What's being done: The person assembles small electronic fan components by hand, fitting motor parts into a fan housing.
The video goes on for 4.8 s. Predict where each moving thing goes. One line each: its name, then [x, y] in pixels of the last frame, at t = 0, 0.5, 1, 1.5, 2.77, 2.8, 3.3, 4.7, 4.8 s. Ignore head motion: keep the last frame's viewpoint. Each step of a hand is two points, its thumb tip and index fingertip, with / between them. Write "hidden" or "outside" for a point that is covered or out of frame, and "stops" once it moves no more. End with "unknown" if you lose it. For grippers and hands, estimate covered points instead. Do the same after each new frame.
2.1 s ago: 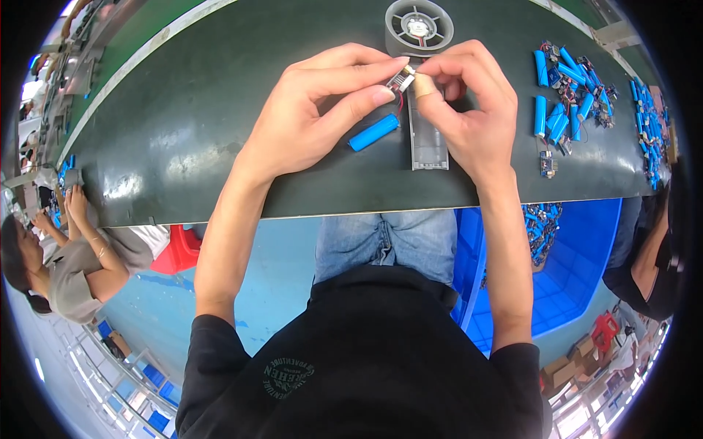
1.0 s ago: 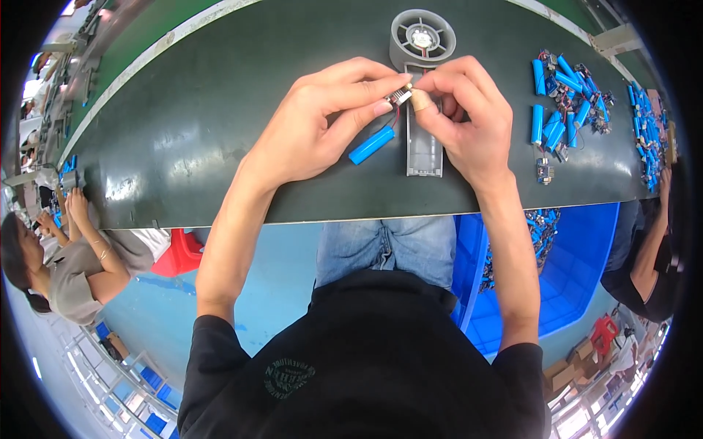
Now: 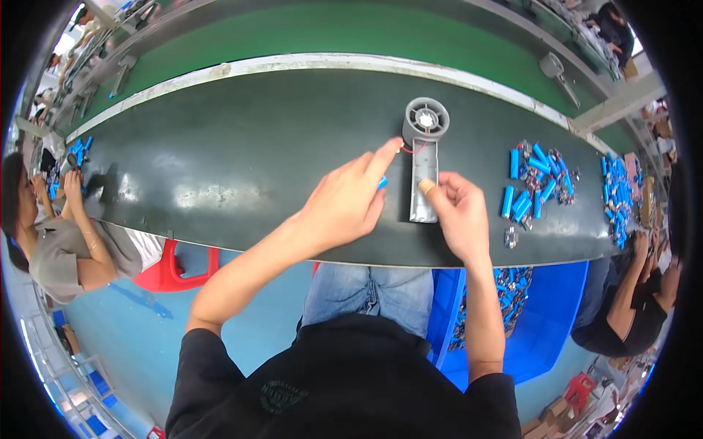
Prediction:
grey handheld fan housing: [425, 156] [363, 14] [334, 7] stops
blue battery with circuit board: [382, 180] [345, 33] [315, 23] [287, 28] stops
grey fan housing with fitted board: [558, 76] [558, 76] [545, 69] [448, 104] [419, 179] stops
blue battery with circuit board: hidden hidden hidden hidden [491, 192] [486, 191] [397, 187] [366, 169] [341, 215]
left hand: [380, 186]/[389, 133] [349, 26]/[328, 9] [326, 18]/[319, 17] [436, 92]/[411, 44] [443, 160]/[466, 137] [446, 168]/[469, 144] [390, 186]/[396, 162] [384, 168]/[384, 163] [384, 168]/[385, 163]
right hand: [421, 181]/[419, 180] [365, 27]/[374, 38] [548, 91]/[561, 91] [433, 145]/[462, 139] [513, 178]/[526, 155] [507, 184]/[519, 155] [441, 183]/[440, 168] [437, 156]/[432, 148] [437, 156]/[432, 148]

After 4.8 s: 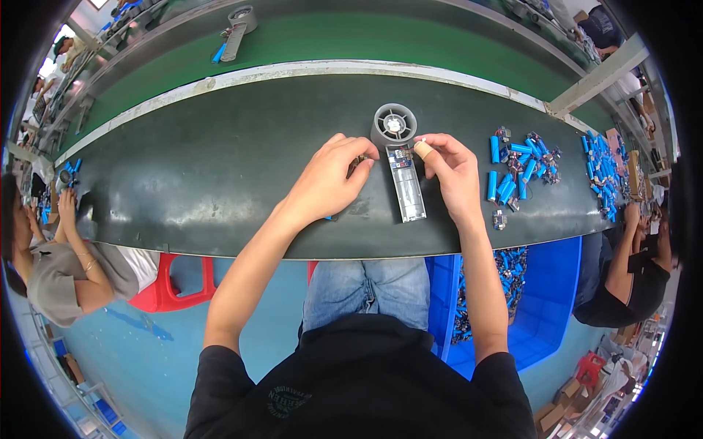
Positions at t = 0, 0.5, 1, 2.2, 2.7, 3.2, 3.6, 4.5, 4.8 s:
left hand: [370, 164]/[370, 160] [381, 167]/[377, 163] [386, 171]/[375, 172] [388, 171]/[376, 172] stops
right hand: [420, 148]/[415, 141] [423, 144]/[419, 142] [416, 147]/[413, 141] [420, 153]/[410, 156] [421, 150]/[415, 148] [417, 149]/[406, 147] [423, 146]/[413, 147] [420, 165]/[420, 157] [421, 162]/[418, 153]

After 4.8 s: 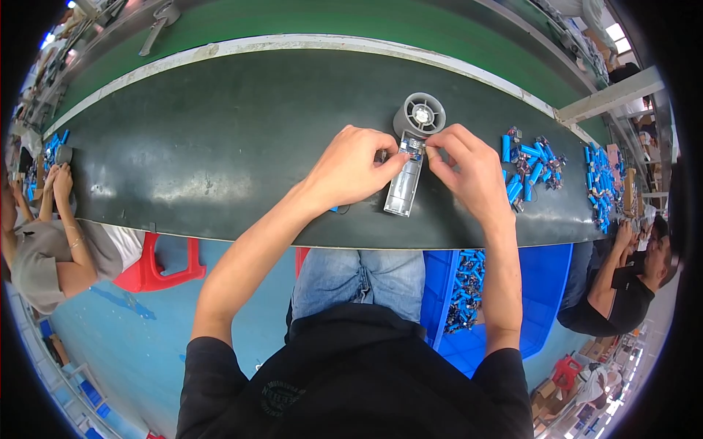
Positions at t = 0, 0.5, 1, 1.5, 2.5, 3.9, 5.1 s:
grey fan housing with fitted board: [412, 153] [413, 152] [412, 151] [412, 150] [425, 147] stops
left hand: [403, 159]/[391, 161] [405, 162]/[391, 163] [400, 163]/[391, 159] [400, 162]/[392, 159] [417, 157]/[407, 156] [417, 158]/[405, 157] [416, 158]/[402, 161]
right hand: [434, 153]/[433, 143] [436, 154]/[432, 143] [428, 158]/[430, 141] [435, 147]/[433, 141] [443, 139]/[445, 133] stops

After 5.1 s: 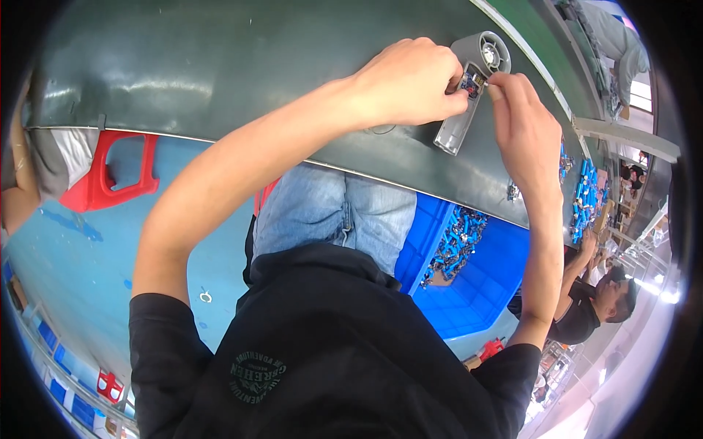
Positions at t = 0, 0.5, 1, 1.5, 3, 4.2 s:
grey fan housing with fitted board: [470, 89] [474, 97] [499, 121] [552, 171] [584, 232] [583, 233]
blue battery with circuit board: hidden [354, 123] [446, 101] [501, 144] [552, 219] hidden
left hand: [459, 97]/[438, 95] [455, 97]/[434, 96] [475, 123]/[450, 126] [518, 172]/[497, 169] [556, 228]/[551, 231] [556, 229]/[552, 232]
right hand: [495, 90]/[496, 85] [490, 115]/[477, 104] [482, 121]/[468, 112] [520, 168]/[520, 154] [577, 236]/[573, 232] [575, 249]/[574, 252]

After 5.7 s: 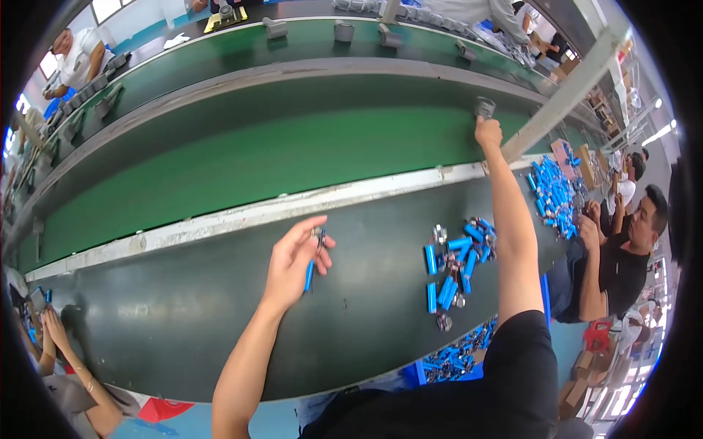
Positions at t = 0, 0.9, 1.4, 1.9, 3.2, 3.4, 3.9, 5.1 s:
blue battery with circuit board: [311, 267] [323, 283] [330, 292] [337, 297] [340, 326] [339, 324] [340, 329] [336, 332]
grey handheld fan housing: [484, 113] [358, 324] [352, 339] [350, 338] [355, 342] [354, 344] [355, 347] [349, 353]
left hand: [314, 240]/[325, 221] [363, 307]/[355, 301] [350, 293]/[349, 292] [344, 302]/[348, 282] [341, 313]/[354, 291] [341, 314]/[352, 289] [343, 317]/[355, 297] [338, 314]/[352, 298]
right hand: [474, 115]/[486, 128] [374, 318]/[376, 291] [361, 296]/[358, 287] [360, 296]/[360, 290] [365, 295]/[365, 289] [364, 295]/[364, 289] [363, 297]/[365, 292] [359, 298]/[363, 296]

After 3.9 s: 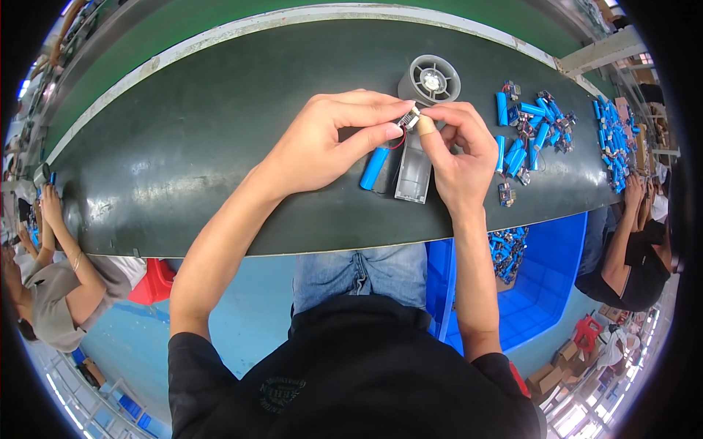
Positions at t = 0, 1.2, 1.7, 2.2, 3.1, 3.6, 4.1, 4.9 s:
blue battery with circuit board: [381, 158] [374, 163] [376, 153] [359, 72] outside stops
grey handheld fan housing: [422, 128] [412, 131] [412, 136] [387, 51] outside stops
left hand: [392, 132]/[413, 108] [385, 129]/[408, 112] [382, 117]/[402, 100] [339, 22]/[363, 21] unknown
right hand: [420, 122]/[424, 115] [414, 123]/[421, 118] [411, 121]/[423, 106] [397, 73]/[400, 77] [356, 66]/[372, 47] [368, 131]/[372, 119] [493, 21]/[494, 25] [552, 24]/[565, 40]

